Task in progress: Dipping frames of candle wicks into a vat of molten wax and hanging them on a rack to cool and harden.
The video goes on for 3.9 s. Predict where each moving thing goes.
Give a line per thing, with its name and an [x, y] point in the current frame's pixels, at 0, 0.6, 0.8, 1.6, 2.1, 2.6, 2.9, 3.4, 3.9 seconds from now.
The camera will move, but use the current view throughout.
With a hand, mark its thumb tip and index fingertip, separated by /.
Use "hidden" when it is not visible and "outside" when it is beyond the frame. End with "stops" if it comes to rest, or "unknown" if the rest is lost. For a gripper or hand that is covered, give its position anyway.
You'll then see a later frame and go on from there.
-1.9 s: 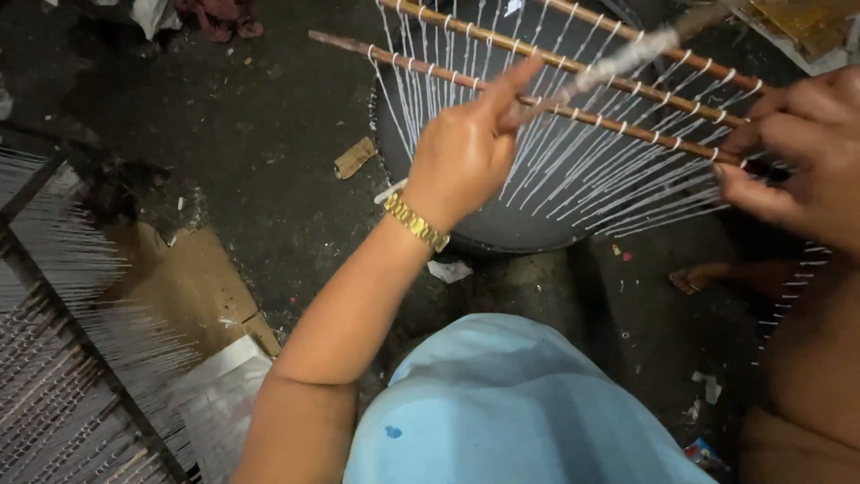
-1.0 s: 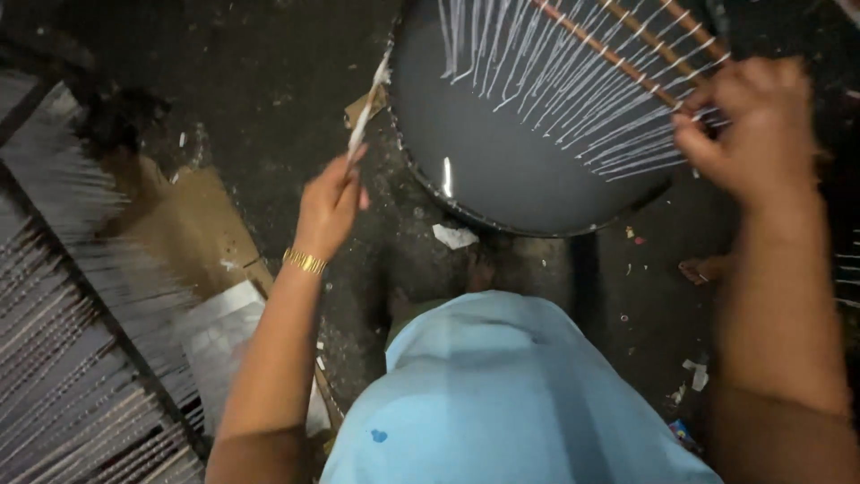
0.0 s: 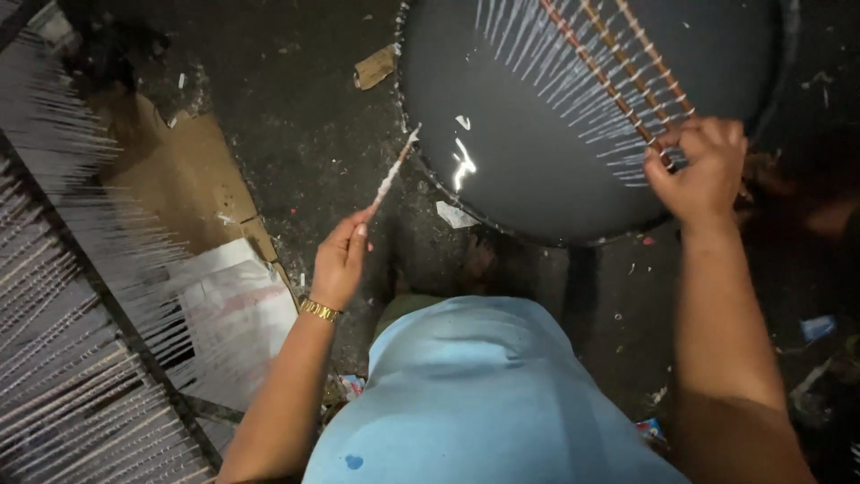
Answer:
wax-coated wooden stick: [388, 179] [368, 180] [355, 177] [511, 105] [603, 63] [501, 145] [446, 186] [433, 194] [401, 199]
bunch of wooden rods with hanging wicks: [602, 56] [570, 71] [562, 72] [699, 24] [791, 17] [770, 34] [635, 52] [568, 66] [549, 74]
left hand: [361, 228]/[372, 209] [347, 235]/[356, 219] [333, 233]/[345, 217] [452, 163]/[464, 134] [529, 137]/[540, 107] [454, 177]/[463, 179] [411, 216]/[421, 212] [395, 237]/[406, 221] [367, 254]/[377, 234]
right hand: [654, 149]/[661, 146] [616, 160]/[621, 157] [607, 166]/[616, 162] [804, 125]/[823, 105] outside outside [721, 143]/[738, 125] [628, 155]/[635, 149] [593, 160]/[604, 156]

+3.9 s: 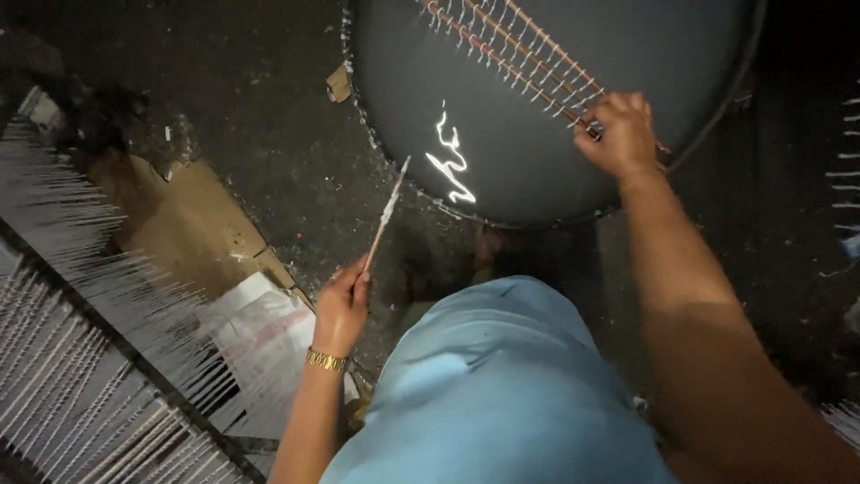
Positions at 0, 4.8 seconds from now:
wax-coated wooden stick: [387, 215] [195, 244]
left hand: [364, 276]/[370, 254] [208, 308]/[204, 286]

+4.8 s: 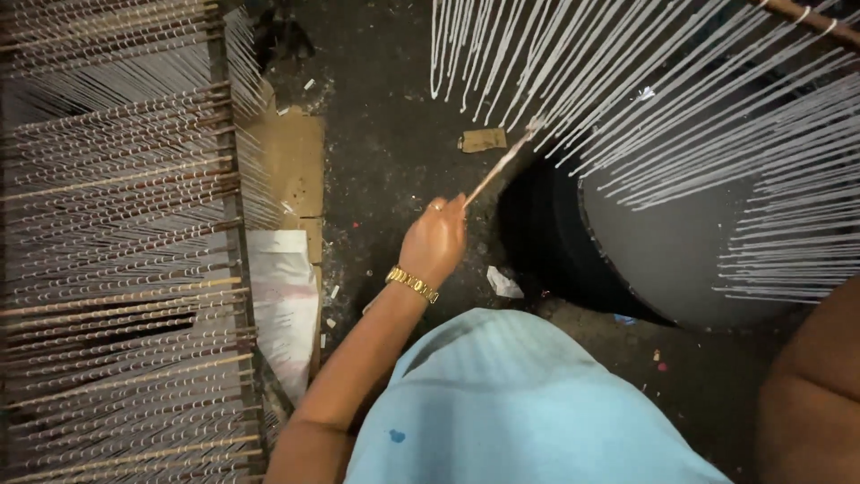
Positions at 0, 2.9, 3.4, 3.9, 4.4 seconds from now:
wax-coated wooden stick: [500, 164] [208, 118] [91, 103] [45, 177] [68, 187]
bunch of wooden rods with hanging wicks: hidden hidden outside outside [38, 27]
left hand: [460, 213]/[461, 197] [191, 191]/[191, 166] [106, 177]/[91, 154] [70, 232]/[64, 219] [90, 237]/[82, 230]

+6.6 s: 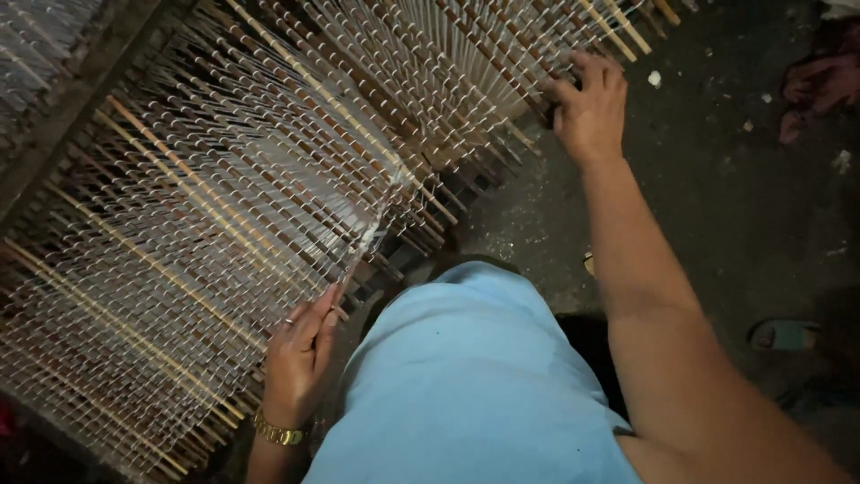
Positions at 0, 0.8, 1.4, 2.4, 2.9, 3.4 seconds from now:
wax-coated wooden stick: [365, 239] [362, 246] [337, 270] [313, 295] [243, 303] [149, 306]
bunch of wooden rods with hanging wicks: hidden [459, 42] [459, 42] [424, 39] [438, 25] [497, 41]
left hand: [333, 319]/[332, 289] [327, 329]/[326, 297] [315, 354]/[310, 322] [292, 381]/[290, 347] [228, 391]/[225, 356] [135, 378]/[152, 353]
right hand: [567, 102]/[552, 85] [532, 109]/[512, 99] [464, 113]/[466, 112] [453, 112]/[465, 105] [475, 100]/[484, 92] [718, 75]/[719, 63]

